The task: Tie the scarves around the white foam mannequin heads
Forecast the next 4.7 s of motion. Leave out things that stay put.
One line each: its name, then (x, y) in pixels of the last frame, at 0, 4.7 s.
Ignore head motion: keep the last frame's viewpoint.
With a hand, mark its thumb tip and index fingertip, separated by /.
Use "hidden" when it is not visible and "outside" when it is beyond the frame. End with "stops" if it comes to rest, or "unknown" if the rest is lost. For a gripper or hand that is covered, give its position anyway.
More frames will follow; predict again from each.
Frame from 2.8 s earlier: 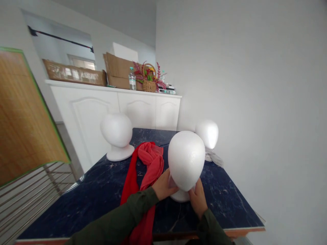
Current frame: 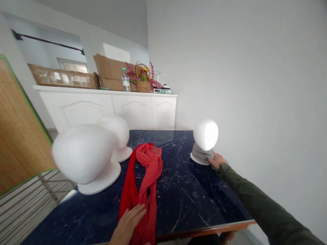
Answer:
white foam mannequin head: (205, 139) (213, 169)
gray scarf: (203, 154) (163, 195)
left hand: (147, 240)/(152, 214) (163, 161)/(166, 161)
right hand: (209, 158)/(209, 157) (213, 199)/(213, 199)

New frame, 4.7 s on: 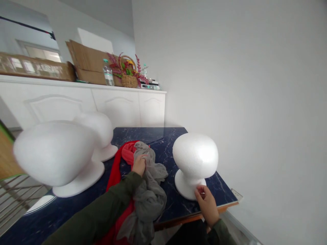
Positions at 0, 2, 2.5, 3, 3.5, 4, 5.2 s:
white foam mannequin head: (195, 162) outside (7, 212) stops
gray scarf: (148, 191) (150, 193) (150, 193) (138, 182) (127, 181) (118, 200) (118, 200)
coral pink scarf: (128, 157) (128, 157) (128, 157) (122, 191) (111, 189) (101, 196) (101, 196)
bright red scarf: (115, 174) (115, 174) (115, 174) (108, 193) (96, 195) stops
left hand: (149, 157)/(153, 157) (34, 235)/(43, 211) unknown
right hand: (195, 189)/(196, 189) (160, 215)/(156, 197) (179, 189)/(177, 180) (162, 202)/(159, 193) (170, 193)/(168, 185) stops

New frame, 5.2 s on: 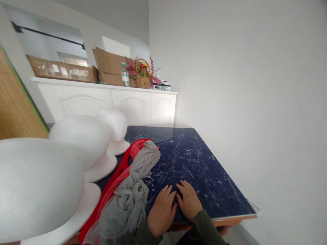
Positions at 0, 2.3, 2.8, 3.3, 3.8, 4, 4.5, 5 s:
white foam mannequin head: (43, 191) hidden hidden (185, 166) (186, 162) stops
gray scarf: (130, 192) (130, 192) (130, 192) (130, 192) (130, 192) (139, 181) (139, 185) (149, 191)
right hand: (179, 194)/(176, 185) (178, 196)/(177, 187) (177, 195)/(177, 185) (182, 201)/(185, 183) (182, 185)/(188, 173) (182, 185)/(189, 174) (183, 189)/(193, 177) (162, 184)/(147, 184)

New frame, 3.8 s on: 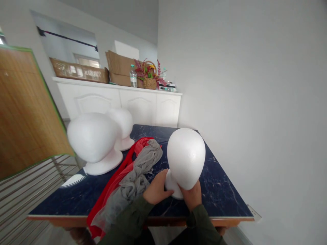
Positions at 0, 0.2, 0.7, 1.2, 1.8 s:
gray scarf: (133, 181) (142, 175) (141, 178) (150, 182) (168, 206)
left hand: (171, 190)/(169, 169) (151, 172)/(145, 162) (140, 162)/(141, 161) (154, 176)/(155, 169) (154, 182)/(159, 184)
right hand: (181, 183)/(188, 172) (181, 183)/(188, 173) (182, 187)/(192, 176) (163, 179)/(149, 178) (181, 214)/(171, 216)

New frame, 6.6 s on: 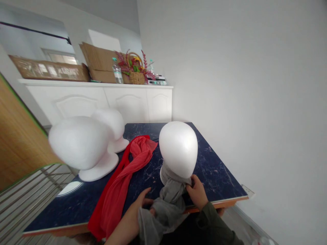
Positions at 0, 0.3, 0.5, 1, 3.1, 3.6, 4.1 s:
white foam mannequin head: (82, 146) (82, 146) (82, 146) (82, 146) hidden hidden (157, 160)
white foam mannequin head: (178, 152) (177, 151) (182, 146) (195, 119) (194, 123) stops
gray scarf: (170, 201) (174, 199) (181, 187) (197, 150) (204, 152) stops
left hand: (153, 206)/(149, 187) (171, 193)/(161, 173) (180, 186)/(170, 165) (197, 146)/(188, 134) unknown
right hand: (188, 185)/(187, 179) (185, 183)/(185, 167) (187, 179)/(188, 166) (199, 137)/(199, 135) (198, 189)/(196, 186) (199, 189)/(197, 186) (178, 196)/(182, 173)

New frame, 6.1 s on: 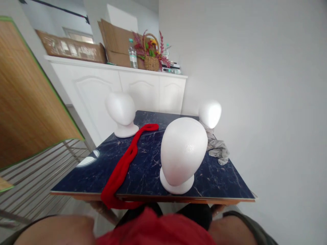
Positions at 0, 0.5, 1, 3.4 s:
coral pink scarf: (156, 230) (176, 87) (156, 165) (159, 187)
right hand: (207, 241)/(203, 233) (208, 89)/(209, 89) (204, 168)/(204, 162) (177, 189)/(173, 180)

